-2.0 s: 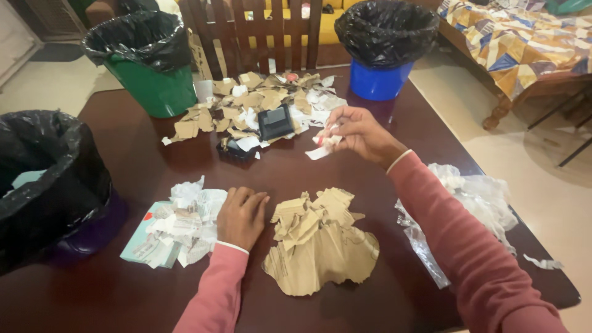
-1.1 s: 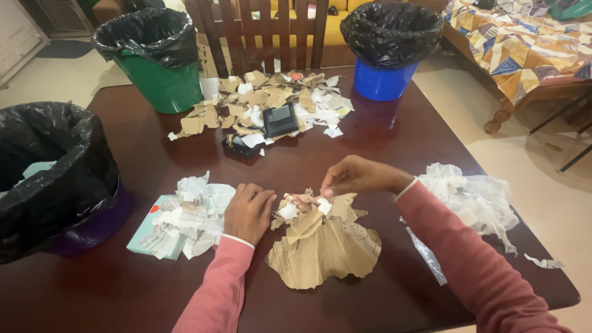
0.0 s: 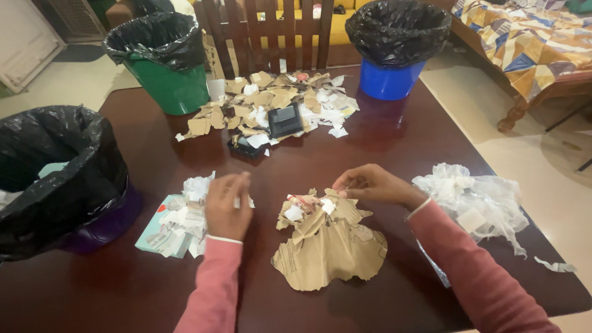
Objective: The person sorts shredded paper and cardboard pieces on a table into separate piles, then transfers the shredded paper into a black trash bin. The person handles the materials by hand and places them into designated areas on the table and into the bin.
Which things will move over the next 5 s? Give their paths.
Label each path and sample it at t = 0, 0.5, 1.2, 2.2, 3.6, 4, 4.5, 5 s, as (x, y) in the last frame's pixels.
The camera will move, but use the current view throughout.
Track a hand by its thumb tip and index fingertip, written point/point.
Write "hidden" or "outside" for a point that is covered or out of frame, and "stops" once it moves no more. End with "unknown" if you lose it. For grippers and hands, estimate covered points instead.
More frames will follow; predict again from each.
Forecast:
purple bin with black liner: (60, 179) (60, 179) (39, 160) (247, 93) (301, 117) (293, 125) (310, 121) (314, 124)
left hand: (242, 184)/(245, 175) (1, 253)/outside (15, 215)/(7, 213) (220, 146)/(216, 131) (270, 162)/(266, 151) (188, 157)/(172, 150) (81, 219)/(87, 217) (130, 210)/(127, 208)
right hand: (343, 196)/(336, 190) (351, 198)/(345, 194) (364, 196)/(358, 191) (371, 193)/(366, 188) (361, 145)/(352, 155) (344, 151)/(340, 150) (362, 149)/(363, 143) (362, 152)/(364, 150)

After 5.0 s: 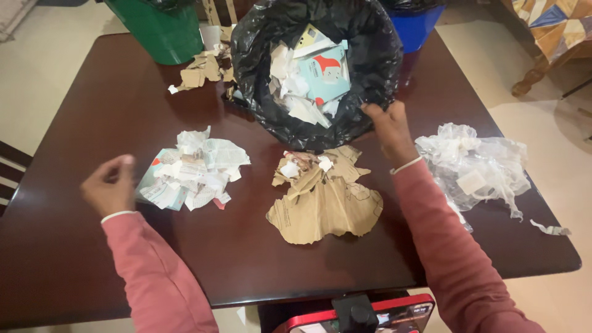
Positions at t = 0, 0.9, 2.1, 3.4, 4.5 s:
purple bin with black liner: (316, 72) (308, 64) (307, 77) stops
pile of white paper scraps: (197, 170) (197, 170) (197, 170) (226, 176) (230, 176)
left hand: (127, 159)/(124, 157) (175, 154)/(172, 150) (259, 88)/(265, 68) (238, 155)/(232, 131) (226, 111)/(226, 103)
right hand: (366, 104)/(368, 102) (353, 104)/(347, 103) (354, 109)/(345, 109) (345, 110)/(338, 109) (348, 110)/(340, 109)

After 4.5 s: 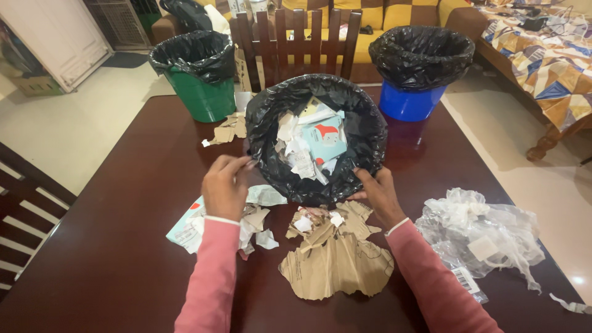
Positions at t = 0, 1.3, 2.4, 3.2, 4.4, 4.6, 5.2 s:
red and white torn scrap: (313, 216) (313, 216) (313, 216) (313, 216) (294, 213) (296, 223) (318, 212)
large printed white paper piece: (265, 195) (265, 200) (303, 136) (306, 147) stops
left hand: (248, 167)/(249, 160) (243, 199)/(252, 192) (294, 167)/(308, 158) (261, 255)/(264, 236) (273, 215)/(273, 214) (283, 220)/(285, 219) (309, 215)/(313, 213)

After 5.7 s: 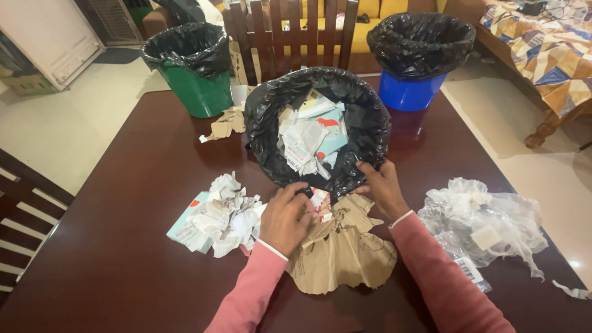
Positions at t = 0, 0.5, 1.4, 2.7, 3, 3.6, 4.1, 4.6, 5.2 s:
red and white torn scrap: (320, 203) (326, 206) (319, 217) stops
pile of white paper scraps: (227, 214) (227, 214) (232, 205) (214, 211) (212, 212) (224, 221) (220, 227) stops
small printed paper scrap: hidden hidden hidden hidden hidden hidden (201, 216) (200, 209) (190, 182)
left hand: (310, 215)/(306, 210) (310, 214)/(317, 206) (251, 215)/(257, 201) (264, 230)/(267, 217) (263, 229)/(264, 208) (216, 223)/(218, 204) (208, 220)/(193, 205) (190, 210)/(190, 202) (182, 183)/(177, 177)

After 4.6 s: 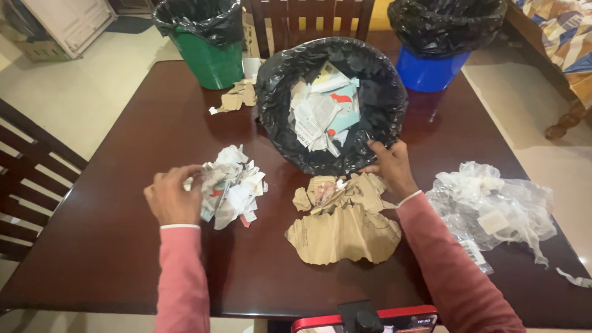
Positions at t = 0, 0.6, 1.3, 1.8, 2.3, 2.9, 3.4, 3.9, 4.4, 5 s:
small printed paper scrap: (208, 178) (198, 149) (292, 97) (301, 126) (309, 140) (309, 140) (309, 140) hidden hidden hidden
small white paper scrap: hidden hidden hidden hidden hidden (216, 169) (220, 160) (294, 134) (309, 91) hidden
left hand: (199, 177)/(198, 170) (190, 149)/(186, 143) (282, 106)/(282, 101) (281, 129)/(293, 119) (212, 163)/(208, 156) (212, 173)/(210, 164) (214, 158)/(212, 152) (287, 130)/(288, 126) (304, 98)/(305, 88) (258, 167)/(266, 160)

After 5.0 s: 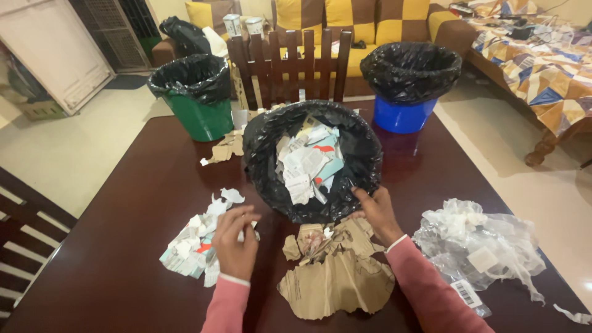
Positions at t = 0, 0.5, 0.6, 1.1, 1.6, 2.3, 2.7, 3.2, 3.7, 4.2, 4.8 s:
pile of white paper scraps: (200, 239) (200, 239) (200, 239) (200, 239) (200, 239) (219, 235) (222, 234) (227, 239) stops
teal card with red print: (190, 253) (190, 253) (190, 253) (190, 253) (190, 253) (190, 253) (190, 253) (190, 253) (190, 253) (202, 249) (202, 249)
crumpled off-white paper scrap: hidden hidden hidden hidden hidden hidden (184, 229) (184, 229) (184, 229) (196, 230) (201, 227)
left hand: (249, 224)/(256, 216) (222, 265)/(207, 255) (219, 266)/(208, 256) (205, 267)/(202, 259) (214, 255)/(207, 264) (211, 263)/(201, 246) (207, 264)/(201, 239) (180, 242)/(175, 224) (178, 222)/(165, 217) (186, 233)/(182, 228) (198, 217)/(197, 213)

